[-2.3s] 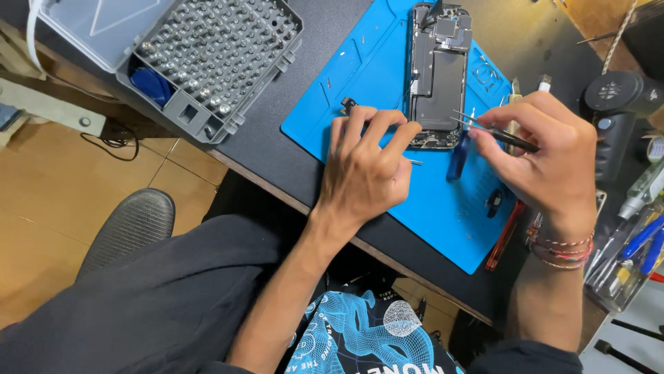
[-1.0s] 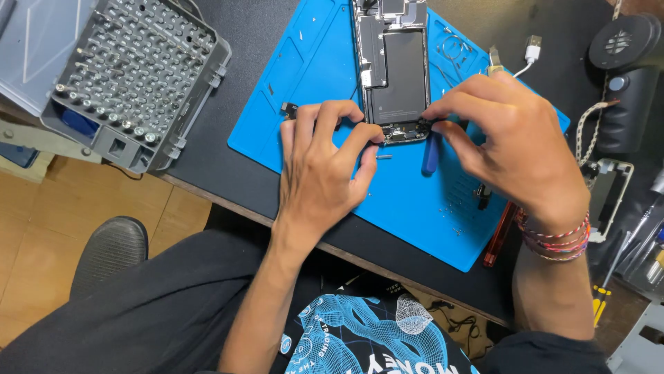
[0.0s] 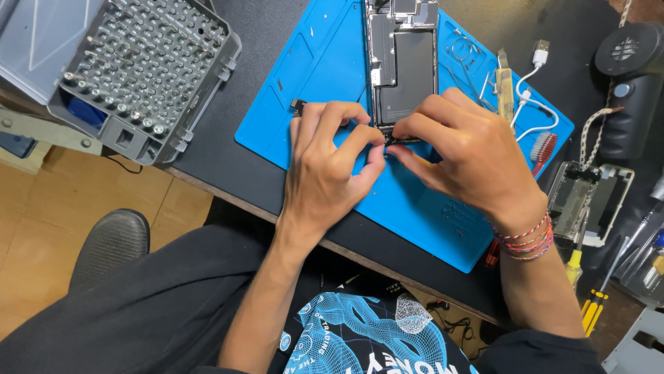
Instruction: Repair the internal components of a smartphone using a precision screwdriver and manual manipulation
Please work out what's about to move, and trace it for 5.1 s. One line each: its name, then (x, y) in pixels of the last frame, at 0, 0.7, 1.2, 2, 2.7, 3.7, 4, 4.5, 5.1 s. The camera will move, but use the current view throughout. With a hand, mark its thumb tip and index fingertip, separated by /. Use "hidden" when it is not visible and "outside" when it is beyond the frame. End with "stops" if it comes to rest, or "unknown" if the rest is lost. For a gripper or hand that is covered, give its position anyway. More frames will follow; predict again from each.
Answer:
left hand: (373, 142)/(374, 145) (371, 146)/(373, 146) (376, 137)/(373, 139) (374, 136)/(372, 135) (375, 136)/(374, 135) (383, 140)/(381, 139) (384, 139)/(380, 140) (380, 148)/(393, 139) (389, 147)/(391, 139)
right hand: (390, 145)/(402, 136) (388, 143)/(407, 135) (390, 142)/(406, 136) (391, 143)/(404, 137) (409, 143)/(406, 137) (439, 129)/(427, 127) (468, 120)/(452, 114) (467, 129)/(435, 129) (432, 136)/(434, 123)

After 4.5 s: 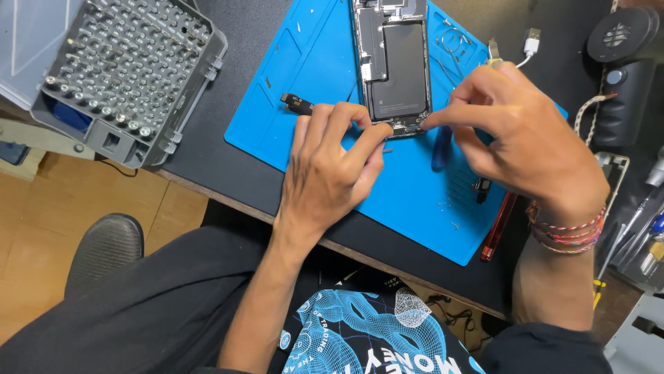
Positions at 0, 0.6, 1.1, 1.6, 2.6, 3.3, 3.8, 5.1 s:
opened smartphone: (392, 60) (392, 60) (392, 60) (404, 55) (412, 48) (409, 51) (408, 46) (395, 46)
left hand: (371, 143)/(383, 134) (379, 142)/(381, 133) (378, 141)/(381, 133) (416, 100)/(422, 109) (421, 93)/(434, 110) (408, 93)/(429, 115) (401, 96)/(426, 114) (384, 84)/(406, 92)
right hand: (458, 120)/(426, 122) (424, 129)/(425, 116) (436, 111)/(432, 107) (456, 107)/(441, 83) (468, 120)/(448, 88) (470, 122)/(452, 92) (469, 123)/(452, 96) (444, 131)/(429, 122)

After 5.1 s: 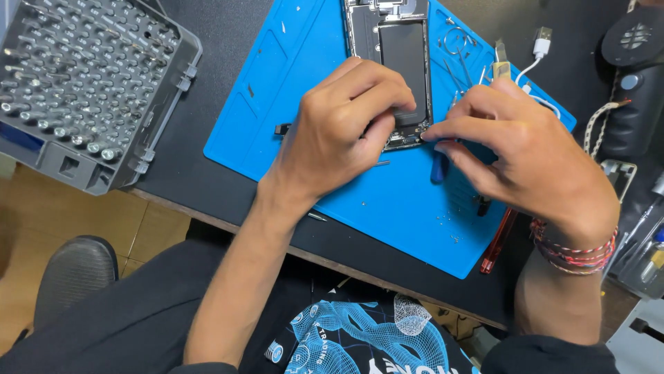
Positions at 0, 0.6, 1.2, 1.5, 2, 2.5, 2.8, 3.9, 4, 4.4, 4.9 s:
opened smartphone: (392, 52) (388, 54) (390, 54) (395, 54) (397, 56) (403, 61) (402, 61) (397, 62) (396, 62) (393, 59) (396, 64)
left hand: (379, 97)/(404, 108) (378, 103)/(393, 114) (371, 98)/(391, 110) (384, 133)/(411, 127) (385, 154)/(421, 128) (397, 155)/(434, 127) (395, 157)/(434, 124) (391, 154)/(434, 116) (396, 151)/(424, 122) (413, 138)/(414, 123) (414, 155)/(428, 120)
right hand: (445, 145)/(428, 135) (434, 146)/(423, 140) (465, 123)/(451, 115) (476, 116)/(461, 112) (477, 117)/(467, 113) (473, 122)/(466, 112) (472, 124)/(463, 114) (462, 136)/(459, 117) (461, 135)/(459, 120) (460, 135)/(455, 123) (458, 137)/(451, 121)

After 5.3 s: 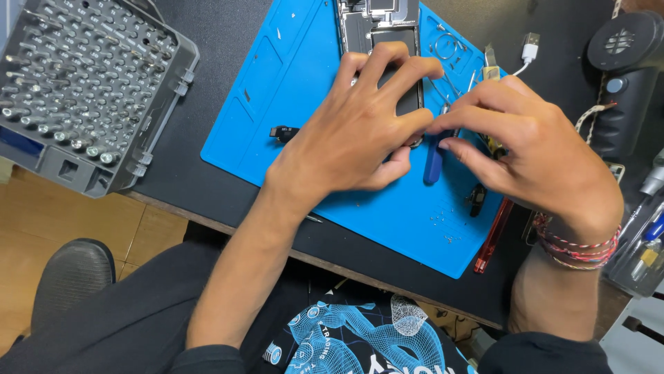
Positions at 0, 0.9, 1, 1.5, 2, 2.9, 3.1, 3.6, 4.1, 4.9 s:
opened smartphone: (388, 68) (386, 68) (385, 69) (382, 66) (384, 66) (391, 78) (391, 78) (390, 80) (387, 82) (384, 80)
left hand: (404, 140)/(411, 124) (402, 138)/(412, 130) (402, 139)/(408, 131) (403, 126)/(397, 126) (408, 122)/(391, 126) (401, 122)/(388, 126) (399, 118)/(388, 126) (396, 118)/(384, 125) (397, 118)/(393, 120) (389, 123)/(374, 128)
right hand: (447, 142)/(433, 130) (463, 136)/(438, 127) (464, 138)/(437, 125) (457, 138)/(426, 132) (457, 138)/(425, 134) (454, 141)/(424, 135) (452, 141)/(426, 136) (450, 145)/(422, 137) (428, 137)/(420, 131) (408, 115)/(420, 141)

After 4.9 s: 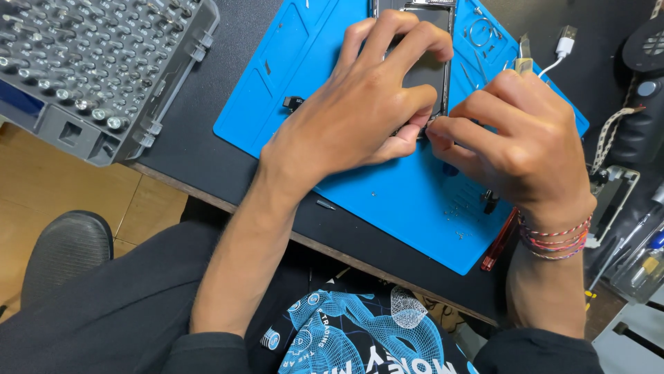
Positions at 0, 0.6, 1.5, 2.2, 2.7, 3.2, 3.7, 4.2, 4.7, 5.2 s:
opened smartphone: (419, 64) (416, 65) (414, 66) (416, 66) (418, 65) (417, 64) (413, 50) stops
left hand: (420, 111)/(405, 114) (412, 118)/(403, 116) (406, 118)/(395, 119) (416, 113)/(401, 117) (412, 116)/(401, 117) (419, 115)/(407, 116) (418, 118)/(420, 101) (419, 116)/(414, 108) (421, 109)/(417, 107) (418, 108)/(419, 106)
right hand: (440, 104)/(450, 132) (428, 119)/(448, 129) (425, 117)/(438, 129) (431, 115)/(440, 126) (443, 107)/(441, 125) (437, 111)/(443, 127) (470, 100)/(471, 109) (446, 118)/(450, 117) (465, 115)/(465, 114) (470, 110)/(462, 111)

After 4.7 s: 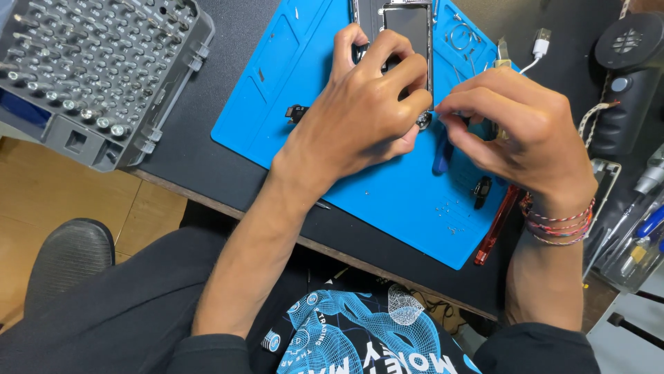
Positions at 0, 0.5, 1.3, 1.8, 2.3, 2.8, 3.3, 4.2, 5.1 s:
left hand: (406, 109)/(402, 107) (404, 108)/(404, 106) (408, 104)/(405, 107) (410, 117)/(410, 100) (410, 112)/(425, 90) (409, 111)/(423, 92) (407, 113)/(420, 95) (407, 112)/(406, 101) (412, 105)/(414, 131)
right hand: (448, 113)/(448, 112) (452, 109)/(445, 110) (439, 100)/(435, 116) (420, 113)/(430, 107) (438, 105)/(448, 108) (431, 103)/(432, 114) (427, 105)/(434, 107) (424, 109)/(427, 103) (434, 114)/(436, 112)

